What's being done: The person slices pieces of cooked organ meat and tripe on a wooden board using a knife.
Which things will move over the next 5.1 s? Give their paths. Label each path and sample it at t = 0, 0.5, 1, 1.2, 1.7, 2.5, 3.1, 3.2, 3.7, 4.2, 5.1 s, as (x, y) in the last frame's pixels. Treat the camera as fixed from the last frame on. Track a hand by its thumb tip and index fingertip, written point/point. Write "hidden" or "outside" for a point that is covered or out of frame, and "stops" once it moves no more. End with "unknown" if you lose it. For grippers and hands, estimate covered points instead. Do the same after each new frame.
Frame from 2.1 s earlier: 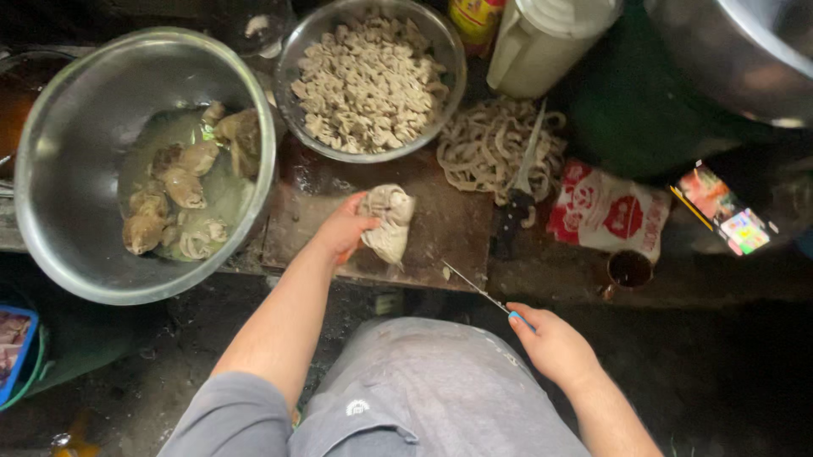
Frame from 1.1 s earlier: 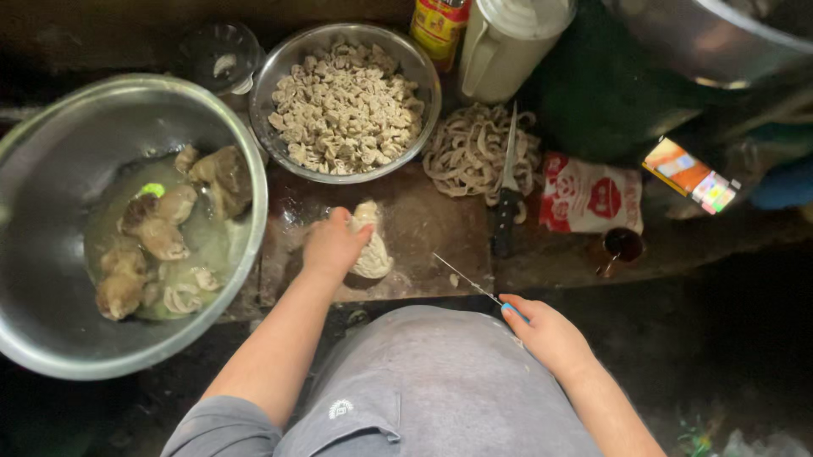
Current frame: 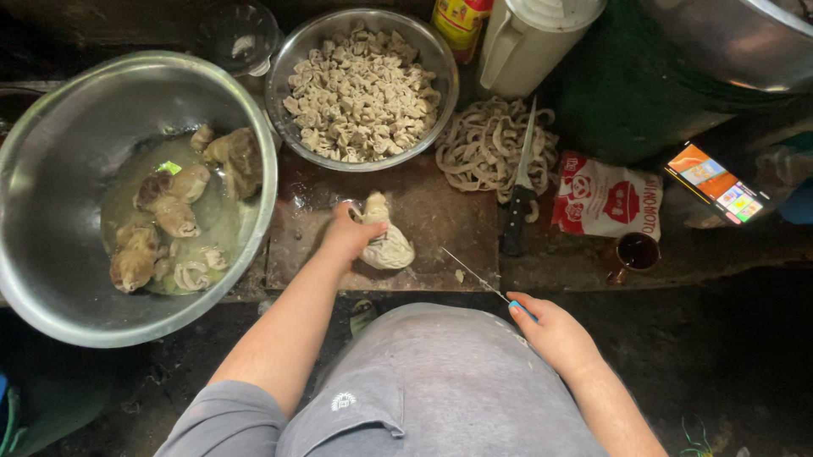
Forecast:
blue-handled knife: (489, 286) (494, 287) (497, 289) (494, 286) (493, 285) (489, 276) (479, 256) (478, 253) (500, 260) (450, 246) (448, 240)
large pale piece of tripe: (384, 236) (385, 236) (386, 247) (387, 243) (395, 241) (395, 244) (399, 254) stops
left hand: (383, 229)/(356, 208) (385, 230)/(372, 216) (391, 241)/(372, 225) (393, 234)/(384, 211) (403, 229)/(389, 218) (399, 219)/(392, 213) (408, 229)/(404, 220) (408, 228)/(404, 216) (406, 227)/(403, 210) (403, 229)/(403, 215) (405, 230)/(406, 218)
right hand: (511, 309)/(510, 294) (516, 312)/(515, 297) (517, 312)/(518, 298) (515, 310)/(515, 294) (511, 307)/(512, 291) (505, 299)/(506, 285) (495, 284)/(496, 268) (498, 286)/(498, 270) (516, 294)/(517, 273) (465, 267)/(466, 260) (461, 259)/(461, 250)

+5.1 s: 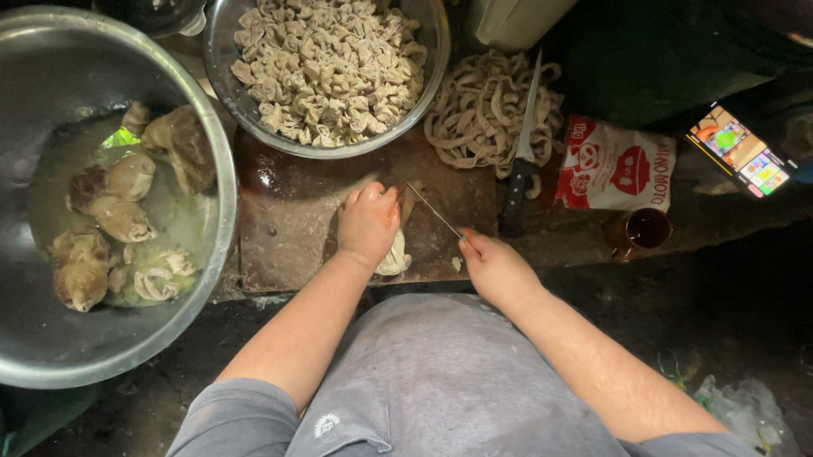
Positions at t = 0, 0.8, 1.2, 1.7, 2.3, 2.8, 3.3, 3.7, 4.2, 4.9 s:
blue-handled knife: (446, 222) (443, 222) (444, 225) (442, 223) (451, 231) (443, 230) (442, 230) (447, 231) (433, 233) (435, 233)

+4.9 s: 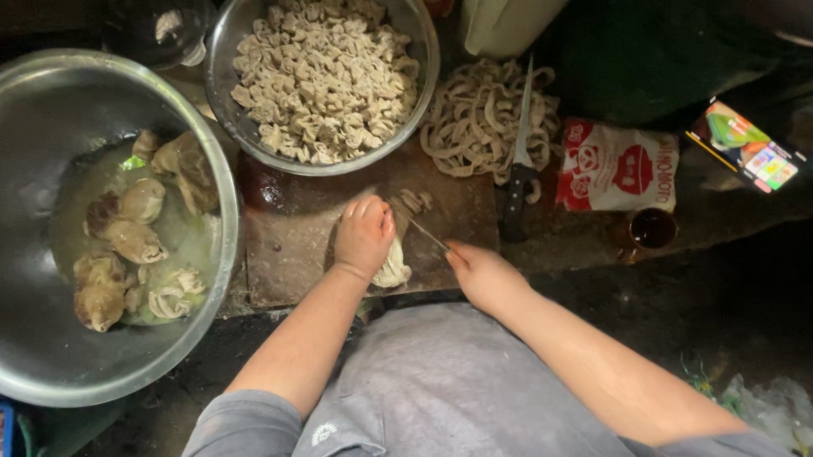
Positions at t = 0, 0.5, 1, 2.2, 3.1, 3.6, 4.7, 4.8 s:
blue-handled knife: (431, 236) (436, 238) (421, 239) (425, 242) (426, 245) (431, 245) (415, 241) (394, 224)
left hand: (390, 216)/(384, 210) (384, 221)/(376, 214) (387, 223)/(379, 215) (383, 226)/(372, 215) stops
right hand: (448, 256)/(447, 242) (456, 258)/(453, 251) (440, 261)/(439, 247) (443, 263)/(441, 251) (447, 267)/(446, 253) (453, 264)/(451, 253) (434, 259)/(449, 276) (411, 239)/(422, 258)

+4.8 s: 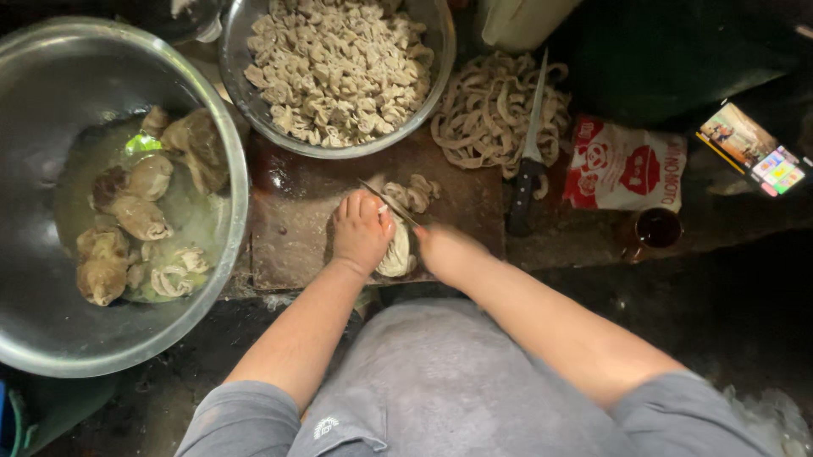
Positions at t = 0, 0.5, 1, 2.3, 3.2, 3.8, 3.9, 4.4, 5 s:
blue-handled knife: (401, 213) (457, 255) (464, 244) (430, 260) (419, 255) (453, 275) (470, 285) (444, 251) (472, 261)
large pale piece of tripe: (394, 246) (393, 244) (392, 250) (374, 219) (373, 217) (374, 221) (375, 220) (380, 209) (382, 214)
left hand: (386, 212)/(376, 204) (379, 217)/(368, 208) (381, 265)/(382, 248) (386, 249)/(371, 230) (385, 249)/(365, 238) (389, 249)/(366, 234) (386, 249)/(363, 220) (386, 236)/(378, 215) (373, 236)/(370, 203)
right hand: (419, 229)/(428, 248) (483, 276)/(499, 300) (486, 262)/(497, 281) (464, 282)/(459, 267) (441, 270)/(439, 259) (482, 292)/(480, 287) (501, 304)/(499, 294) (472, 271)/(467, 255) (495, 276)/(495, 262)

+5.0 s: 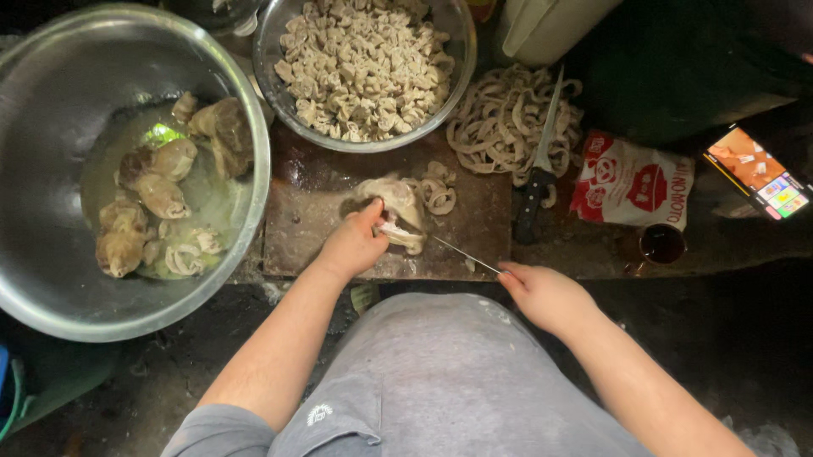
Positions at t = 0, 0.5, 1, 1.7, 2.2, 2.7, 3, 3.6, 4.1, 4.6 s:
blue-handled knife: (476, 260) (437, 254) (404, 238) (477, 267) (496, 271) (456, 248) (446, 249) (413, 226) (436, 253) (402, 230)
large pale piece of tripe: (391, 211) (390, 216) (388, 213) (337, 181) (342, 190) stops
small ring-shaped cut of tripe: hidden hidden hidden (389, 245) (396, 242) (397, 229) (397, 224) (396, 227) (390, 236) (392, 239)
left hand: (382, 231)/(381, 199) (375, 250)/(370, 200) (374, 249)/(371, 198) (364, 240)/(331, 187) (395, 258)/(396, 226) (394, 247)/(394, 223) (392, 243)/(397, 221) (391, 245)/(397, 225) (396, 251)/(385, 232) (401, 247)/(390, 231)
right hand: (498, 275)/(498, 263) (465, 270)/(463, 256) (427, 248)/(433, 250) (502, 284)/(501, 273) (520, 299)/(520, 281) (481, 274)/(477, 256) (466, 268)/(462, 253) (434, 238)/(430, 229) (452, 269)/(447, 255) (426, 250)/(422, 241)

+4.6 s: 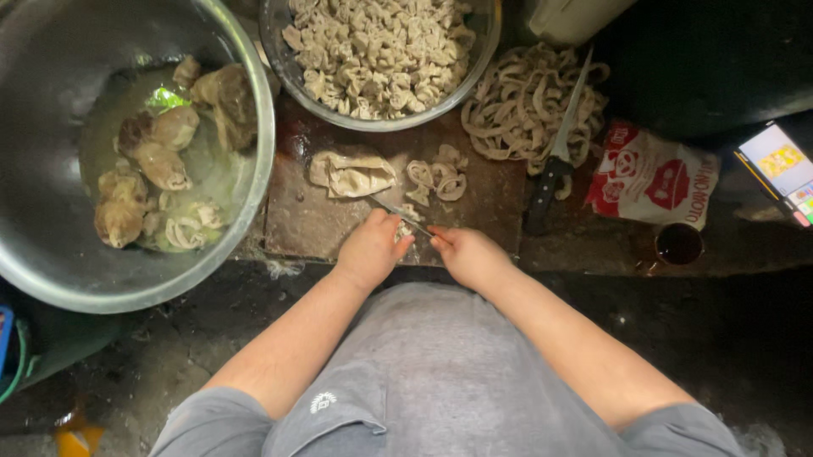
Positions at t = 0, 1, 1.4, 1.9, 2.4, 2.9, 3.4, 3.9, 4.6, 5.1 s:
blue-handled knife: (413, 222) (441, 243) (405, 217) (432, 244) (403, 223) (430, 241) (430, 242) (413, 221) (424, 242) (441, 238)
small ring-shaped cut of tripe: (401, 231) (400, 218) (399, 219) (394, 224) (393, 226) (393, 228) (390, 225) (383, 211) (386, 220) (385, 224)
left hand: (410, 240)/(400, 222) (401, 233)/(394, 216) (402, 232)/(392, 221) (395, 238)/(384, 226) (401, 237)/(388, 222) (385, 233)/(382, 220) (385, 230)/(381, 224) (382, 228)/(382, 222) (386, 236)/(383, 224) (382, 239)/(378, 223)
right hand: (436, 245)/(433, 234) (461, 261)/(459, 248) (425, 232)/(424, 220) (452, 261)/(449, 246) (426, 241)/(424, 231) (453, 256)/(450, 245) (451, 255)/(451, 243) (425, 231)/(423, 221) (437, 254)/(435, 243) (457, 254)/(456, 244)

